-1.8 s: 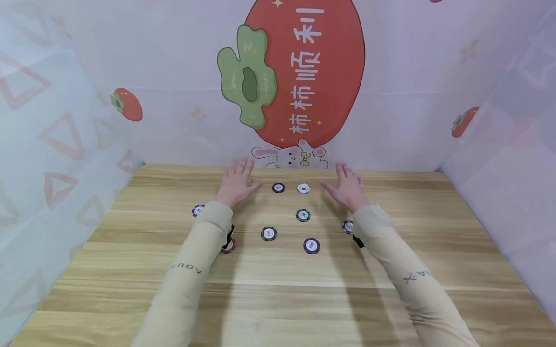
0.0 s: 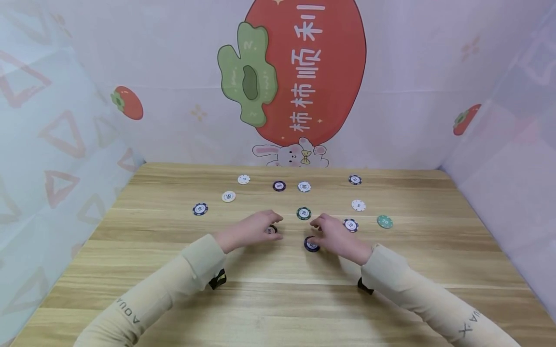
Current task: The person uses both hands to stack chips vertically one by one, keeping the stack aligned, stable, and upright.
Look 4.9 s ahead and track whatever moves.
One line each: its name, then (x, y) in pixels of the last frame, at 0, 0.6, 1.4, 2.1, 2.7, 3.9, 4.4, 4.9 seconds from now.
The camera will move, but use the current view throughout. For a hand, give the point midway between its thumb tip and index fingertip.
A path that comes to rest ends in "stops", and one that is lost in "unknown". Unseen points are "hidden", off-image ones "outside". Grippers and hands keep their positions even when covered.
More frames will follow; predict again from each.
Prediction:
purple poker chip: (312, 244) (311, 244) (307, 249) (299, 264) (292, 274) stops
left hand: (278, 229) (293, 241) (300, 252) (293, 268) (286, 277) stops
right hand: (306, 234) (310, 243) (308, 253) (299, 267) (293, 277) (321, 232) (337, 225) (344, 226)

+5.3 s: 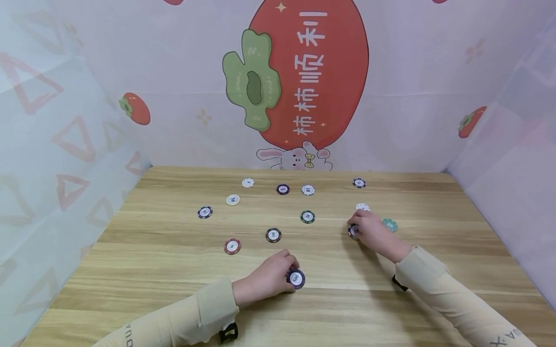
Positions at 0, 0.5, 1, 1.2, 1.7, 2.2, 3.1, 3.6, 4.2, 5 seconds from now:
blue and white poker chip: (354, 231) (351, 240) (337, 249) (332, 251) (317, 263) (309, 270) (299, 277) stops
right hand: (349, 231) (347, 235) (336, 243) (330, 246) (318, 259) (309, 267) (299, 273) (297, 273) (301, 264) (344, 234)

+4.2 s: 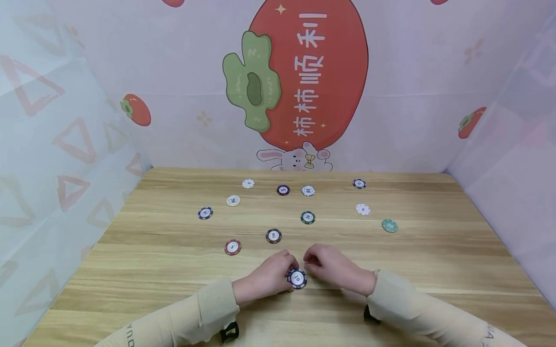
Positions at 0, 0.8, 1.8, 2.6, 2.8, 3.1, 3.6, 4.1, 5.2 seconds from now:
teal poker chip: (389, 226) (389, 226) (389, 226) (384, 226) (382, 227) (379, 228) (363, 236) (348, 242) (321, 260)
right hand: (301, 265) (344, 235) (374, 225) (381, 228) (379, 229) (375, 227) (360, 232) (344, 238) (319, 256)

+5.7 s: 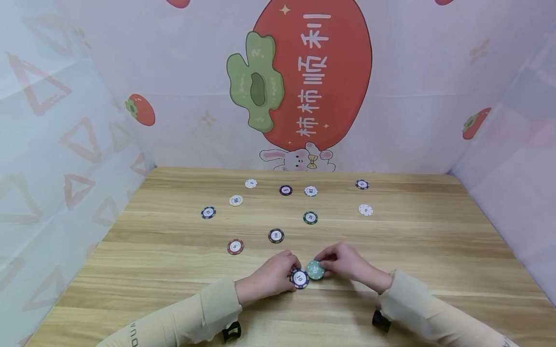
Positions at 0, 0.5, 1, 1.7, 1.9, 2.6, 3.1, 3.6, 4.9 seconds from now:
teal poker chip: (314, 270) (309, 274) (303, 277) stops
right hand: (314, 265) (308, 270) (304, 273) (301, 273) (303, 269) (326, 237) (340, 218) (354, 212) (360, 211)

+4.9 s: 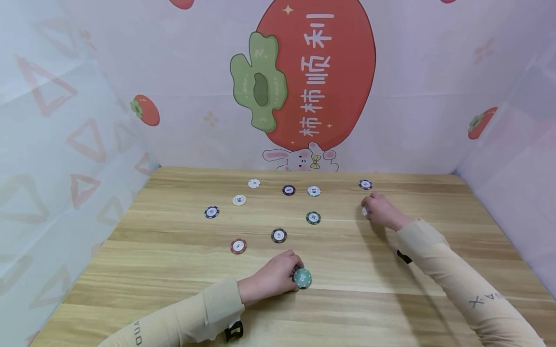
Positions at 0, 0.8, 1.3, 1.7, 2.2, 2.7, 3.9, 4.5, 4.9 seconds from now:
white poker chip: (365, 211) (369, 216) (360, 227) (353, 231) (344, 238) (331, 248) (311, 273) (306, 276) (303, 277)
right hand: (364, 211) (364, 211) (356, 220) (351, 225) (343, 233) (332, 244) (311, 268) (307, 271) (304, 273)

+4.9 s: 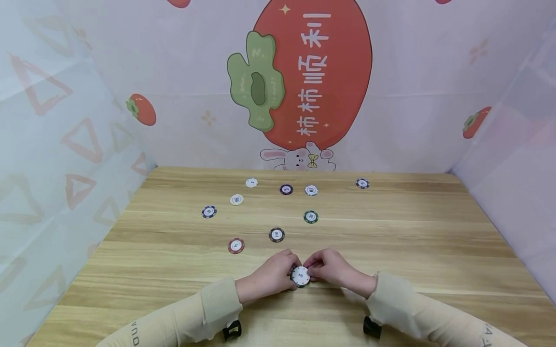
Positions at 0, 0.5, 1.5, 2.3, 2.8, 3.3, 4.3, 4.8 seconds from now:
blue and white poker chip: (361, 182) (361, 182) (361, 182) (361, 182) (354, 183) (360, 187) (365, 200) (362, 208)
right hand: (302, 272) (308, 259) (337, 199) (352, 181) (352, 183) (358, 189) (363, 196) (360, 204)

